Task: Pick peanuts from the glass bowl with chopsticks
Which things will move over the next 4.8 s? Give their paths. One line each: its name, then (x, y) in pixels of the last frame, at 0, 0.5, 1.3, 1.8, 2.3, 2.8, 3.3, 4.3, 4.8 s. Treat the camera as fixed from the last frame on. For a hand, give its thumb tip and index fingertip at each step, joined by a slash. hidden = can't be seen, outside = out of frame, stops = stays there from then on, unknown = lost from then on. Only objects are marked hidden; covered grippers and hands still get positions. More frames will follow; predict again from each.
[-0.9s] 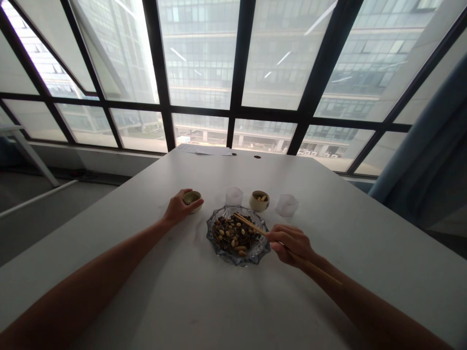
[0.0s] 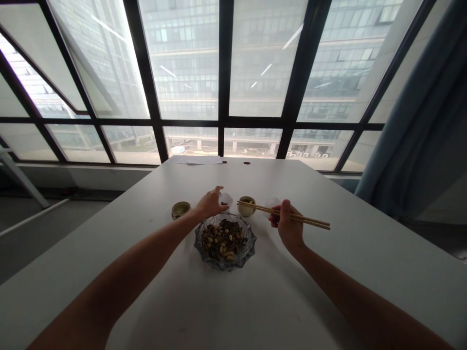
pair of wooden chopsticks: (282, 214) (276, 218) (275, 223) (277, 218) (266, 224) (265, 226) (281, 214) (280, 222) (270, 226)
small translucent cup: (225, 201) (236, 200) (217, 201) stops
left hand: (227, 207)/(224, 188) (238, 209)/(238, 184) (222, 206)/(214, 189) (191, 213)/(180, 196) (190, 219)/(182, 202) (189, 216)/(179, 201) (187, 213)/(178, 202) (189, 213)/(180, 202) (190, 214)/(181, 201)
right hand: (285, 200)/(273, 211) (265, 208)/(263, 212) (258, 211)/(261, 230) (264, 202)/(265, 221) (269, 205)/(267, 221) (269, 206)/(266, 222) (291, 198)/(279, 211) (263, 209)/(266, 229) (251, 216)/(252, 231)

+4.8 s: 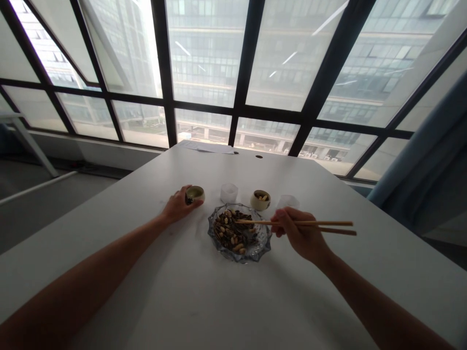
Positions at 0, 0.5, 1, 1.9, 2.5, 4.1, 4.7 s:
pair of wooden chopsticks: (295, 225) (288, 228) (296, 227) (294, 211) (309, 223) (259, 202) (293, 222)
right hand: (275, 212)/(271, 226) (270, 217)/(269, 231) (270, 222)/(277, 238) (289, 195)/(283, 210) (301, 205)/(287, 213) (244, 189)/(241, 204) (272, 211)/(275, 229)

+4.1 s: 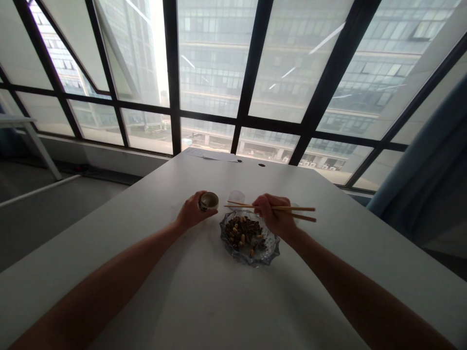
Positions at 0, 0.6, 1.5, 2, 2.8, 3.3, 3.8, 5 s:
pair of wooden chopsticks: (271, 209) (302, 228) (297, 217) (294, 230) (295, 223) (248, 204) (251, 211) (288, 224)
right hand: (258, 196)/(253, 210) (283, 217)/(284, 234) (295, 202)/(288, 217) (300, 216)/(290, 227) (297, 209)/(283, 220) (236, 197)/(237, 209) (235, 206)/(239, 214) (274, 211)/(271, 229)

